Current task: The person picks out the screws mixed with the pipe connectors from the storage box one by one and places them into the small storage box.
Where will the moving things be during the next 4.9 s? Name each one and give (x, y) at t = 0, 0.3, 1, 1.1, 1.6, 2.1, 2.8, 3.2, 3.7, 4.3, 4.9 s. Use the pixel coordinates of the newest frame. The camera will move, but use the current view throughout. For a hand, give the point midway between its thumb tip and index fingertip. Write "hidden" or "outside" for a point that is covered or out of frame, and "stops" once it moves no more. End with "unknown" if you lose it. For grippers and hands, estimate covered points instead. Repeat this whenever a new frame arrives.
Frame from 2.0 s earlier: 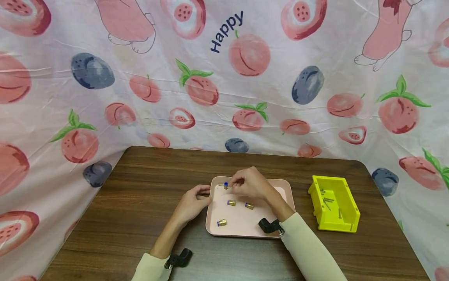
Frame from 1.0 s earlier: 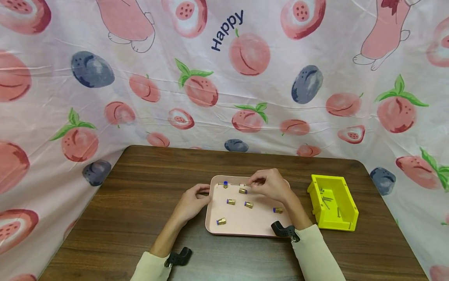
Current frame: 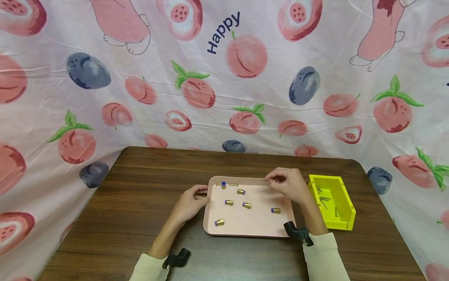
thin metal screw: (264, 180) (278, 176) (308, 175) (313, 176) (325, 184) (327, 185) hidden hidden hidden hidden hidden
right hand: (259, 180) (272, 177) (303, 176) (307, 177) (320, 180) (323, 180) (321, 177) (314, 172) (290, 168) (263, 174) (245, 177)

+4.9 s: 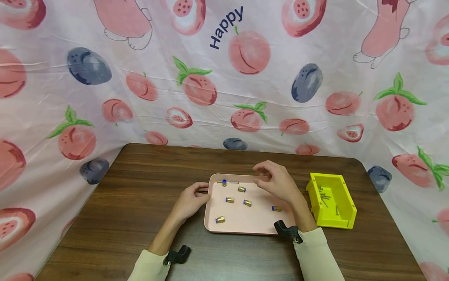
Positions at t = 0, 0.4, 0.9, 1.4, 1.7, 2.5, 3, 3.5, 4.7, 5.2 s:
thin metal screw: (234, 183) (234, 183) (234, 183) (234, 183) (233, 184) (231, 192) (231, 188) (231, 186) (230, 191) (230, 193)
brass pipe connector with blue cap: (241, 189) (241, 189) (241, 189) (241, 189) (241, 189) hidden hidden (240, 197) (239, 201) (238, 200)
right hand: (246, 175) (236, 171) (230, 180) (230, 185) (229, 185) (227, 193) (228, 191) (227, 186) (225, 194) (226, 194)

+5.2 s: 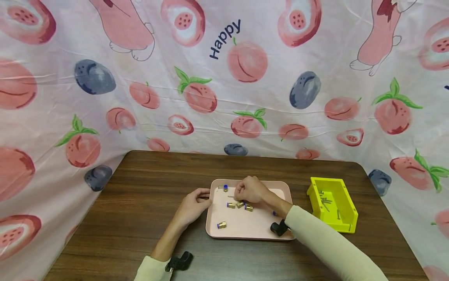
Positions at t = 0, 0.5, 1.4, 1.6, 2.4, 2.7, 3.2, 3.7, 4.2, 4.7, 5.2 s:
thin metal screw: (231, 197) (233, 194) (235, 186) (239, 185) (255, 179) (265, 179) (284, 175) (306, 173) (324, 177) (335, 181) (336, 184)
right hand: (228, 198) (228, 196) (231, 183) (234, 181) (252, 179) (261, 179) (280, 176) (301, 174) (319, 177) (329, 180) (332, 182)

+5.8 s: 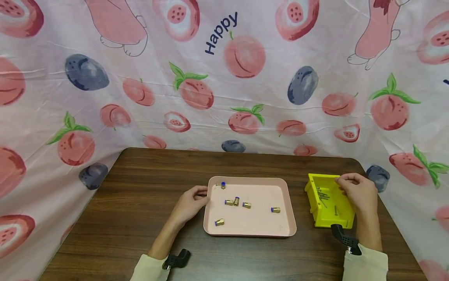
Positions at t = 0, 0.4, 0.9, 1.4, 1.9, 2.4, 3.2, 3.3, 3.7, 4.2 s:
right hand: (330, 178) (316, 172) (286, 175) (264, 175) (241, 171) (224, 175) (217, 185) (217, 186) (217, 185) (219, 189)

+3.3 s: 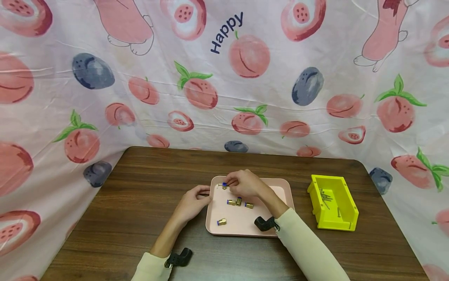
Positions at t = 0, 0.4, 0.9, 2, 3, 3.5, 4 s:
thin metal screw: (220, 185) (221, 185) (227, 189) (228, 191) (229, 185) (233, 184) (240, 185)
right hand: (220, 185) (220, 185) (222, 189) (223, 194) (227, 186) (231, 185) (238, 185)

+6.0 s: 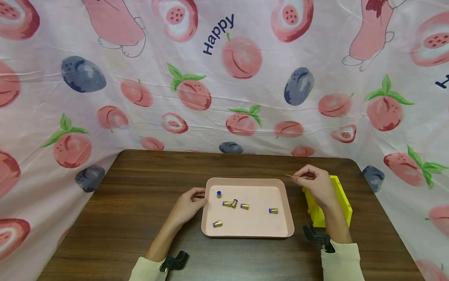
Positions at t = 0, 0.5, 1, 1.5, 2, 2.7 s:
thin metal screw: (289, 176) (302, 175) (318, 178) (328, 181) (328, 182) hidden
right hand: (285, 177) (299, 177) (314, 177) (323, 178) stops

